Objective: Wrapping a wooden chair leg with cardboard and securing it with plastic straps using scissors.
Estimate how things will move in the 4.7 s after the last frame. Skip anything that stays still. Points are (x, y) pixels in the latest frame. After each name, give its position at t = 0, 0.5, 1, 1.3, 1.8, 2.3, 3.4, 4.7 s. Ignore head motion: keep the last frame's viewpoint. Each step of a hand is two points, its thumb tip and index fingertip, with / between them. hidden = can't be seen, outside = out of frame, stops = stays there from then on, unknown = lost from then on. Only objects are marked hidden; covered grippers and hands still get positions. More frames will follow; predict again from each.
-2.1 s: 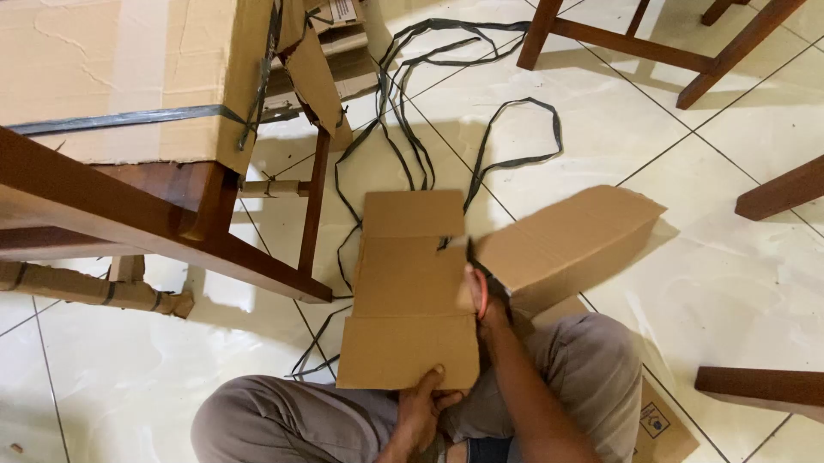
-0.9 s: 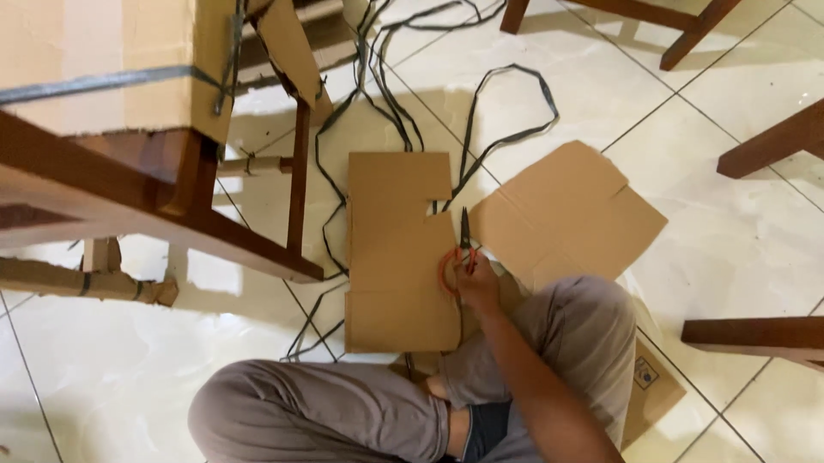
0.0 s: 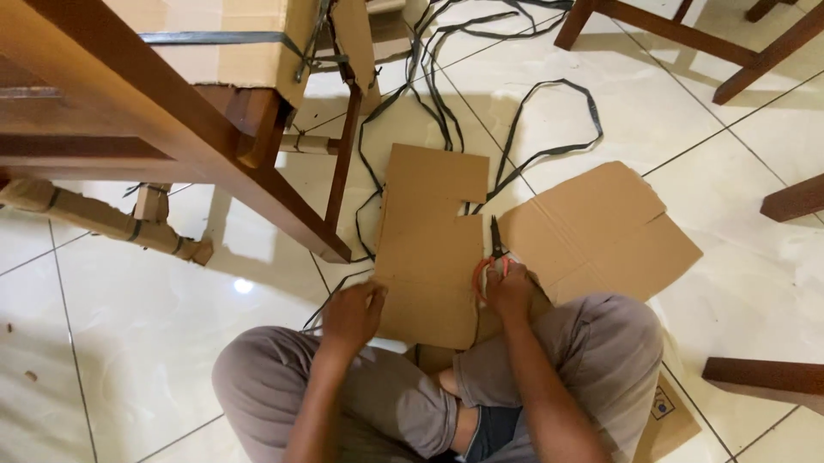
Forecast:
notched cardboard sheet: (431, 247) (433, 245) (438, 241) (449, 220) (443, 228) (307, 196) (320, 211) (320, 227)
left hand: (382, 293)/(384, 291) (404, 271)/(378, 266) (391, 258)/(397, 268) (389, 272)/(397, 290) (361, 277)/(364, 274) (236, 270)/(247, 272) (220, 245)/(207, 235) (261, 227)/(228, 219)
right hand: (494, 268)/(505, 275) (484, 276)/(508, 262) (477, 261)/(492, 255) (489, 245)/(494, 245) (486, 232)/(495, 232) (371, 207)/(376, 213) (277, 234)/(327, 191) (310, 243)/(328, 191)

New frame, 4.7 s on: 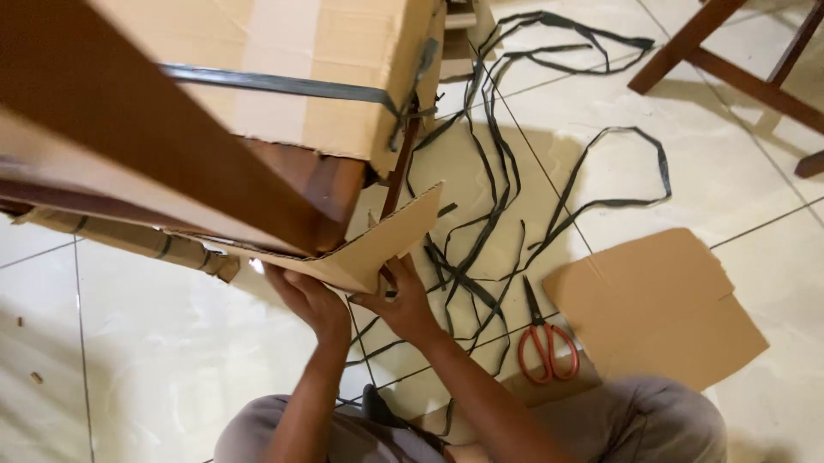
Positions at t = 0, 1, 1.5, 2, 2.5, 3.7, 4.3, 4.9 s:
notched cardboard sheet: (354, 264) (338, 248) (337, 251) (335, 254) (344, 254) (420, 255) (502, 277) (500, 277)
left hand: (298, 273)/(263, 258) (386, 265)/(347, 248) (387, 265)/(349, 248) (385, 266)/(349, 249) (383, 271)/(350, 250) (429, 342)/(347, 316) (464, 343)/(467, 334) (449, 324)/(454, 313)
right hand: (351, 300)/(376, 240) (399, 261)/(395, 249) (392, 243)/(385, 240) (393, 242)/(384, 239) (464, 310)/(466, 301) (487, 306)/(489, 306) (492, 328)/(492, 324) (534, 365)/(552, 339)

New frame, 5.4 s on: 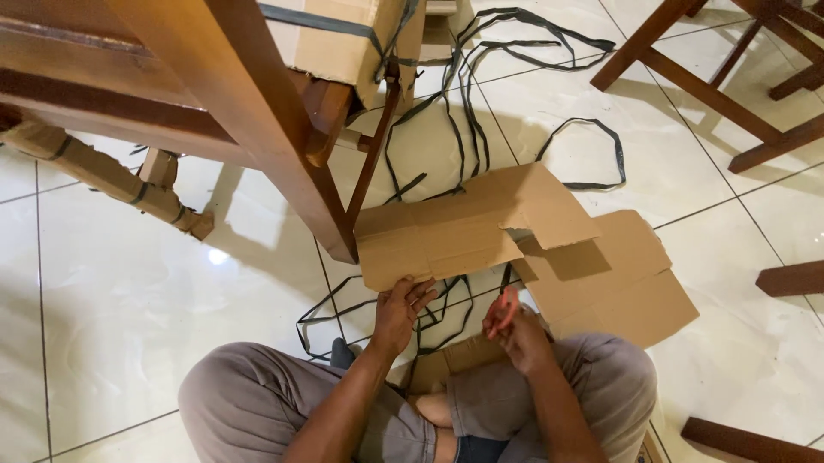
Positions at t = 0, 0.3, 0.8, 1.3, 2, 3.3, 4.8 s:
notched cardboard sheet: (466, 226) (465, 225) (467, 219) (471, 238) (480, 243) (481, 245) (462, 246)
red-handled scissors: (505, 301) (484, 326) (463, 343) (454, 322) stops
left hand: (413, 276)/(416, 277) (410, 273)/(415, 270) (411, 271)/(414, 262) (423, 283)/(424, 286) (425, 290)/(428, 294) (422, 289)/(422, 284) (425, 282)/(424, 277)
right hand: (502, 310)/(495, 308) (485, 344)/(481, 315) (463, 359)/(456, 341) (457, 330)/(453, 318) (441, 320)/(439, 332) (444, 320)/(441, 334) (443, 314)/(448, 342)

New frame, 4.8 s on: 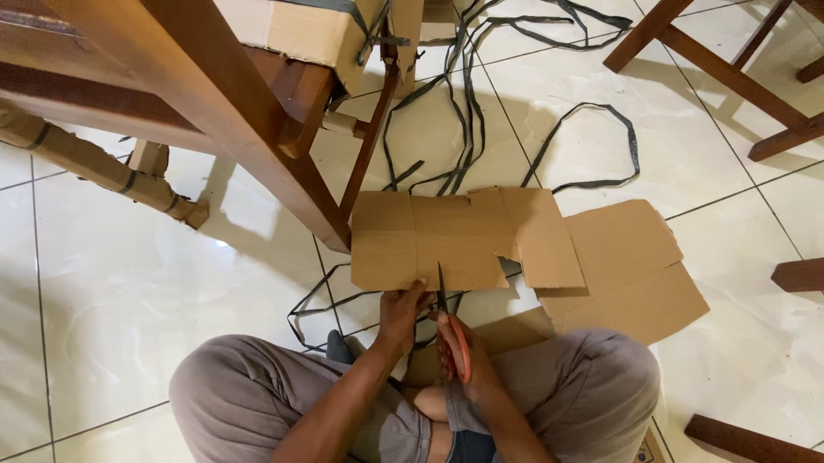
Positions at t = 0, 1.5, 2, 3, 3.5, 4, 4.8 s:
notched cardboard sheet: (461, 240) (461, 243) (464, 246) (462, 244) (458, 235) (468, 235) (527, 217)
red-handled scissors: (449, 322) (453, 321) (455, 320) (455, 341) (487, 314) (471, 311) (479, 294)
left hand: (422, 278)/(422, 273) (427, 284)/(420, 273) (433, 290)/(433, 287) (432, 287)/(428, 274) (422, 271)/(438, 267) (438, 285)/(438, 269) (374, 306)/(356, 278)
right hand: (438, 313)/(444, 341) (437, 317)/(446, 347) (438, 312)/(439, 337) (435, 328)/(443, 371) (460, 315)/(472, 314) (487, 301)/(473, 292) (487, 294)/(477, 281)

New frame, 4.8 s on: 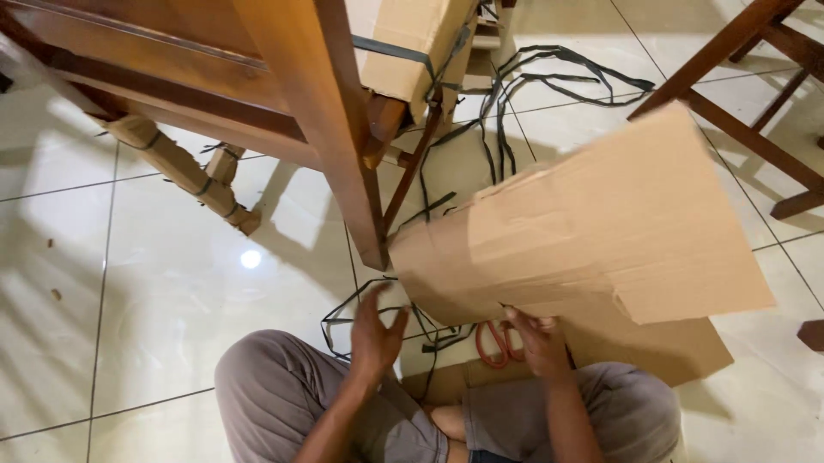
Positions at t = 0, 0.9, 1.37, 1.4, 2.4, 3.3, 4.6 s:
notched cardboard sheet: (554, 244) (361, 202) (370, 195) (371, 196) (369, 206) stops
left hand: (407, 312)/(393, 286) (391, 242)/(307, 222) (400, 238)/(370, 217) (400, 237)/(370, 217) (403, 231)/(370, 215) (410, 239)/(357, 209) (393, 233)/(359, 216)
right hand: (513, 313)/(503, 302) (412, 235)/(434, 206) (400, 216)/(409, 200) (401, 216)/(411, 201) (381, 248)/(399, 203) (379, 248)/(380, 246) (357, 244)/(365, 212)

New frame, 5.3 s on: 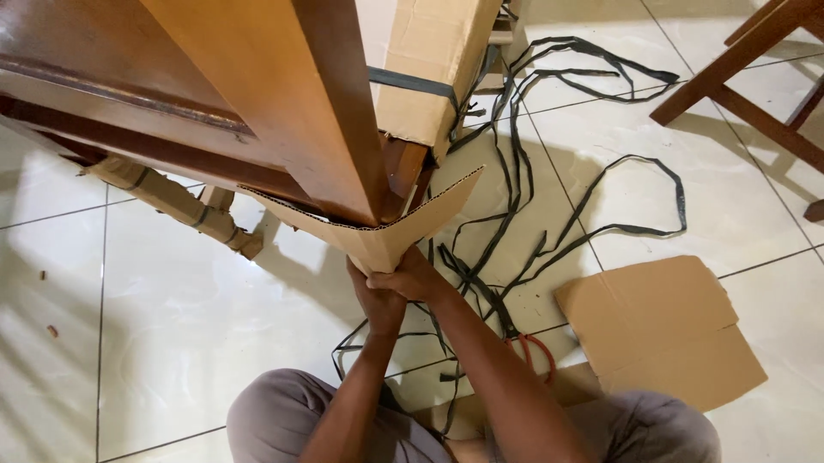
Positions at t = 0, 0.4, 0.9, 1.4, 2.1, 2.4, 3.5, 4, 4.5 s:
left hand: (388, 258)/(333, 238) (393, 280)/(353, 232) (396, 275)/(368, 236) (401, 272)/(369, 240) (399, 269)/(367, 242) (399, 267)/(368, 238) (353, 250)/(344, 224) (404, 258)/(361, 231) (402, 264)/(361, 243)
right hand: (370, 282)/(369, 242) (369, 288)/(369, 247) (356, 286)/(373, 234) (369, 259)/(455, 185) (410, 227)/(391, 202) (418, 213)/(399, 175) (328, 256)/(389, 211) (353, 272)/(390, 226) (503, 343)/(515, 333)

